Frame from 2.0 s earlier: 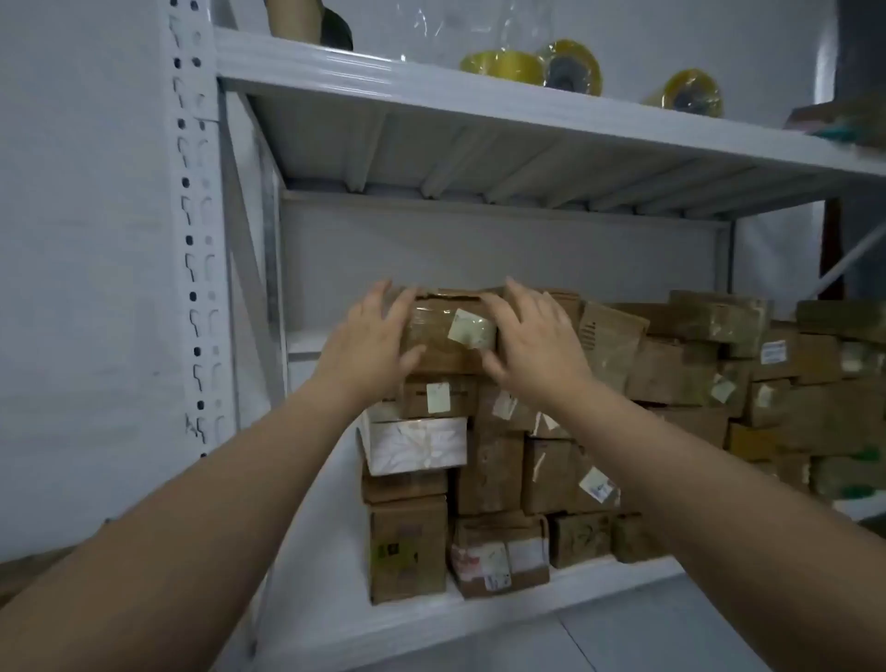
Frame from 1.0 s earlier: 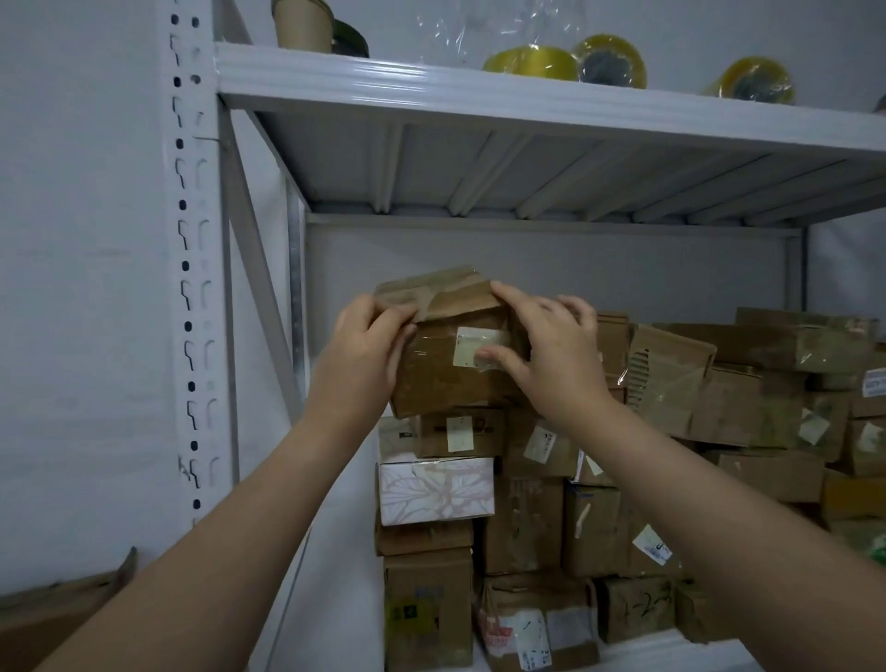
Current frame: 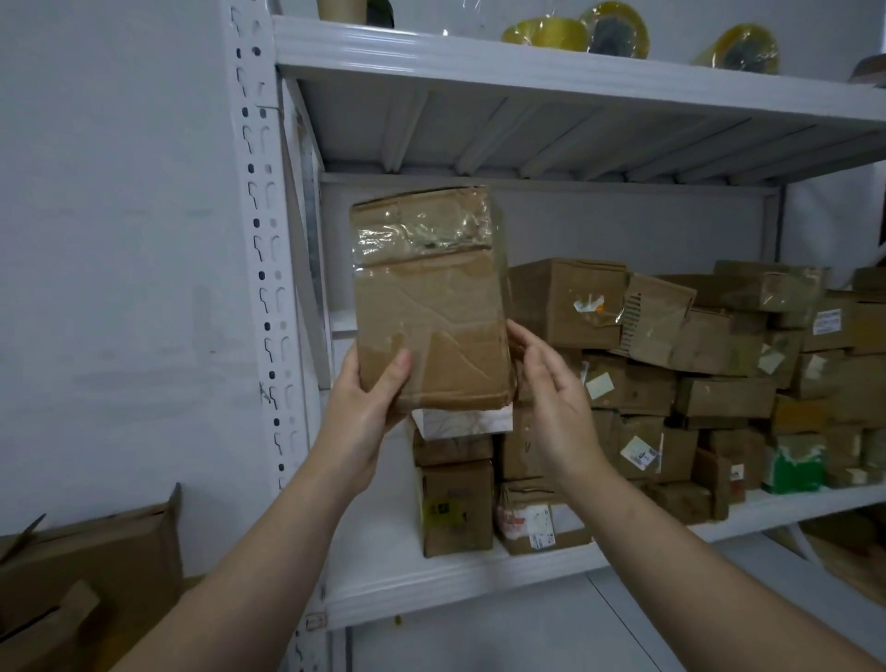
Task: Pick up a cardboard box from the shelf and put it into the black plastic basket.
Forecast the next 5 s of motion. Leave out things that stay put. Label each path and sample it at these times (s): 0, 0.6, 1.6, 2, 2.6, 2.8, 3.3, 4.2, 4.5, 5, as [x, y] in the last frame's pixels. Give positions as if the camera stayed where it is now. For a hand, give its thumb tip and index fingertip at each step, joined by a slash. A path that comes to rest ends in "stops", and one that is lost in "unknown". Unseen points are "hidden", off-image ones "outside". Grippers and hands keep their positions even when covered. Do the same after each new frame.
taped cardboard box with 122 label: [431, 298] [466, 356] [510, 426] [538, 461] [883, 623] outside outside outside outside outside
left hand: [410, 349]/[399, 327] [546, 418]/[402, 366] [468, 462]/[475, 440] [492, 500]/[497, 472] [867, 671]/[840, 621] outside outside outside outside outside
right hand: [517, 346]/[506, 316] [506, 459]/[546, 380] [582, 493]/[605, 437] [602, 512]/[616, 472] outside outside outside outside outside outside

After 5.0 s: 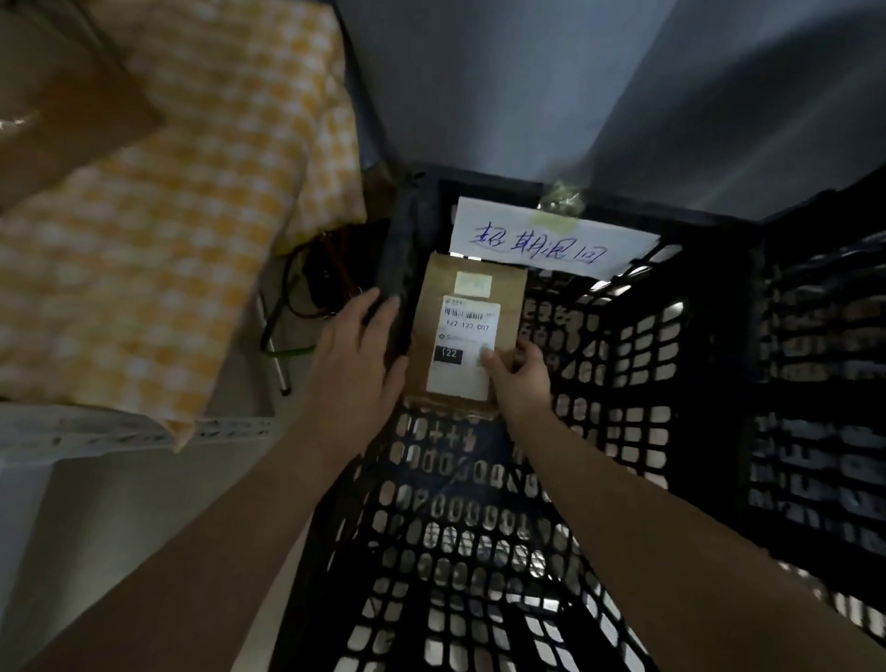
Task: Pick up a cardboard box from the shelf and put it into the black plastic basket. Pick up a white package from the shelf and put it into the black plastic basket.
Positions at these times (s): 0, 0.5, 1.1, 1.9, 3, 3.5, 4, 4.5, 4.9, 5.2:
left hand: [399, 359]/[391, 302] [399, 349]/[376, 282] [270, 463]/[272, 323] unknown
right hand: [485, 351]/[516, 338] [475, 349]/[498, 323] [540, 409]/[540, 348] unknown

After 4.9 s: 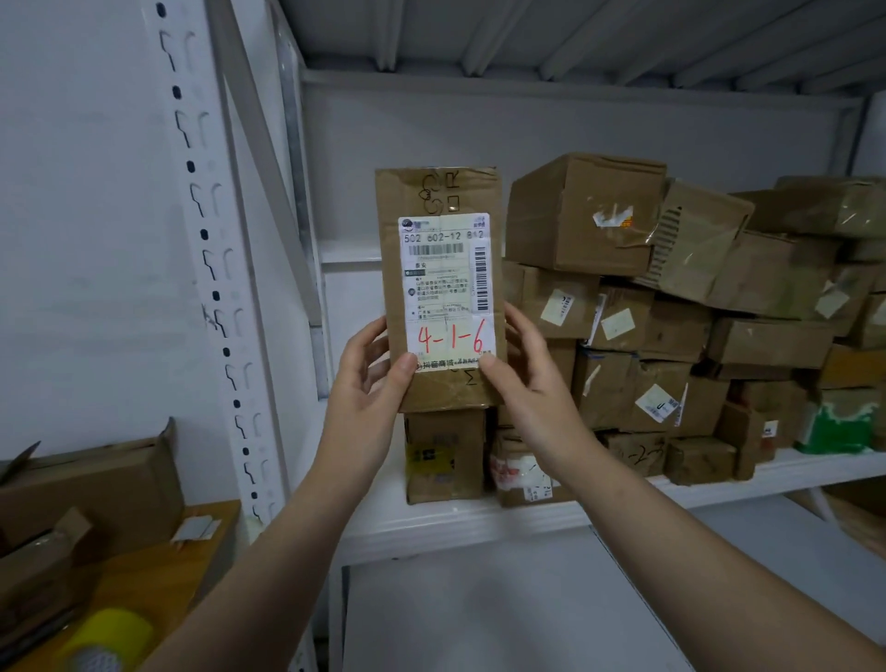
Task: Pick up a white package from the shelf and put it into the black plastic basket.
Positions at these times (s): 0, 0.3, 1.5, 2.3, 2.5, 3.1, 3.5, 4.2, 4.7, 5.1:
narrow cardboard box marked 4-1-6: [443, 288] [354, 398] [328, 468] [346, 496] [346, 496] [346, 496] [346, 496] [346, 496] hidden hidden
white patterned package: [454, 344] [454, 344] [454, 344] [439, 322] [426, 332] [409, 399] [417, 438] [547, 511] outside outside
left hand: [412, 355]/[394, 315] [332, 446]/[314, 418] [366, 460]/[365, 442] [405, 395]/[398, 340] [403, 417]/[393, 365] [375, 465]/[349, 411] [374, 508]/[354, 451] [537, 577]/[490, 514] outside outside
right hand: [479, 354]/[499, 299] [386, 481]/[405, 409] [418, 470]/[408, 442] [497, 338]/[504, 342] [478, 342]/[480, 352] [462, 437]/[477, 394] [466, 471]/[480, 422] [581, 577]/[614, 514] outside outside

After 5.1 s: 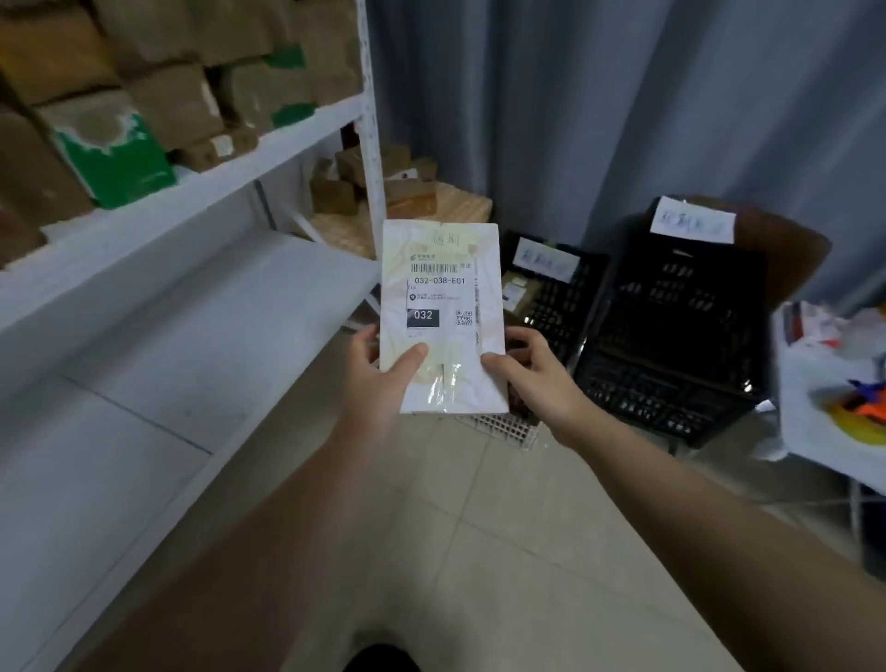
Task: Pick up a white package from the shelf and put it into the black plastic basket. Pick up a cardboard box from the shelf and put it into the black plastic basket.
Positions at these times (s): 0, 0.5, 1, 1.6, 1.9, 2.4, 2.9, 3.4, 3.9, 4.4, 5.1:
white patterned package: [443, 316] [477, 265] [516, 274] [530, 297] [548, 304] [544, 324] [545, 326] [539, 329] [539, 329] hidden hidden
left hand: [422, 345]/[390, 324] [460, 257]/[449, 252] [509, 254]/[493, 249] [520, 292]/[515, 281] [529, 304]/[532, 291] [506, 314]/[519, 305] [511, 309]/[521, 301] [512, 258]/[517, 250] [497, 177]/[494, 165] [291, 124]/[270, 89] unknown
right hand: [482, 352]/[501, 329] [501, 271]/[509, 279] [535, 254]/[544, 273] [544, 285]/[550, 294] [548, 292]/[565, 288] [536, 316]/[545, 319] [537, 325]/[546, 318] [545, 264]/[548, 264] [531, 173]/[527, 173] [335, 93]/[314, 81] unknown

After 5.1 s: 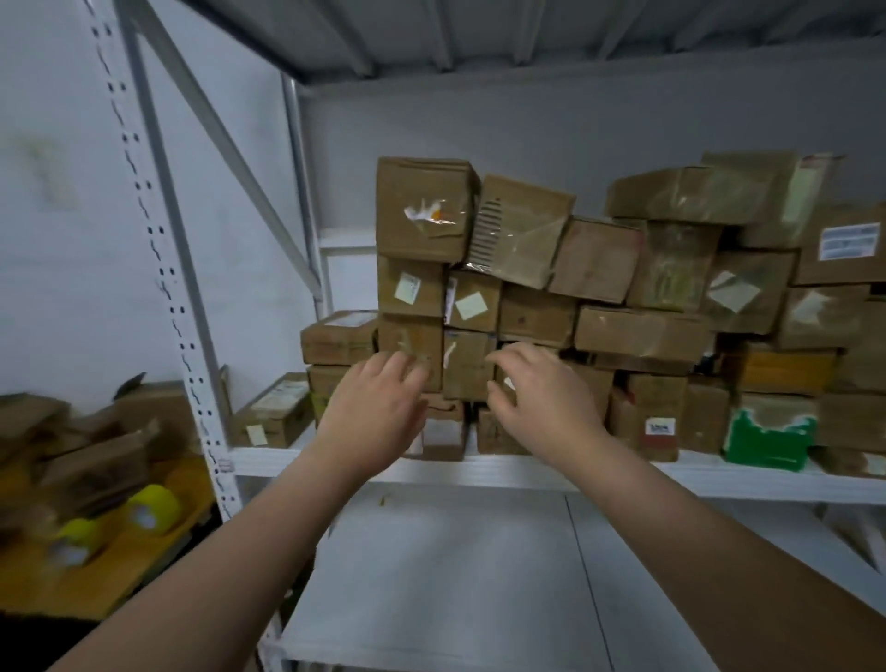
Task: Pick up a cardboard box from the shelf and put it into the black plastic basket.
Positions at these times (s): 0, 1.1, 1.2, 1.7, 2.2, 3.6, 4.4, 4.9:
small square cardboard box with red print: [341, 338] [321, 329] [310, 327] [302, 325] [260, 307] [242, 375] [231, 375] [231, 375]
long Decathlon cardboard box with yellow tape: [327, 387] [327, 387] [327, 387] [327, 387] [327, 387] [327, 387] [331, 374] [285, 386]
left hand: [414, 412]/[416, 380] [315, 373]/[321, 327] [316, 343]/[311, 315] [306, 332]/[310, 338] [266, 364]/[270, 328] [255, 423]/[265, 391] [279, 396]/[286, 376] [277, 394]/[285, 370]
right hand: [489, 376]/[483, 348] [331, 377]/[338, 352] [328, 374]/[338, 346] [312, 350]/[331, 325] [291, 343]/[330, 315] [281, 410]/[287, 381] [299, 372]/[347, 350] [276, 362]/[301, 353]

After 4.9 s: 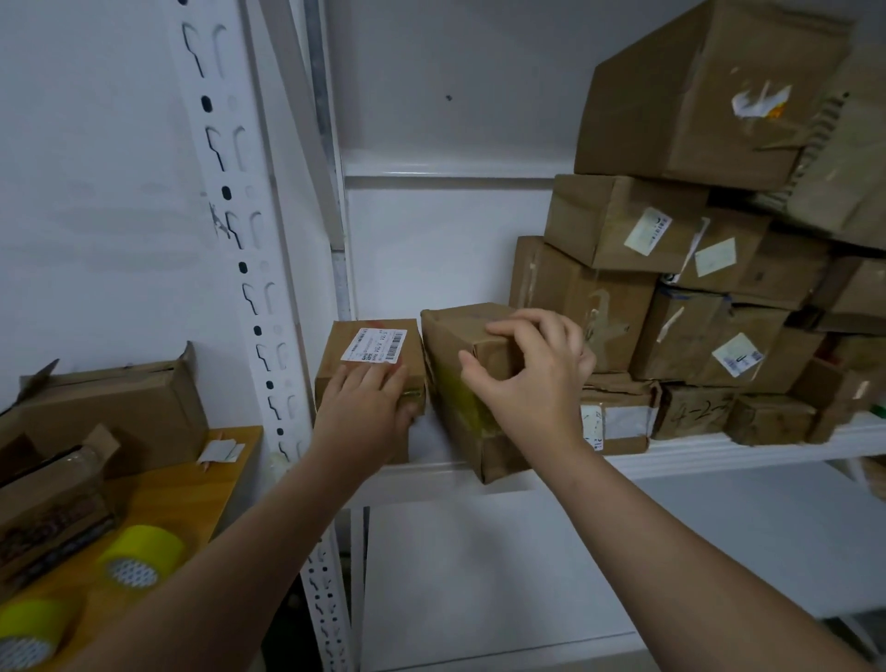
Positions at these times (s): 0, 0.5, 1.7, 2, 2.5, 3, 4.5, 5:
long Decathlon cardboard box with yellow tape: [485, 388] [665, 371] [621, 443] [591, 419] [610, 407] [744, 532] outside outside
left hand: [414, 393]/[405, 356] [502, 420]/[550, 408] [459, 415]/[397, 365] [534, 456]/[419, 359] [559, 469]/[450, 391] [562, 481]/[450, 407] outside outside
right hand: [464, 351]/[485, 334] [607, 454]/[668, 406] [570, 478]/[613, 327] [549, 476]/[642, 317] [647, 491]/[674, 411] [768, 467]/[819, 448] outside outside

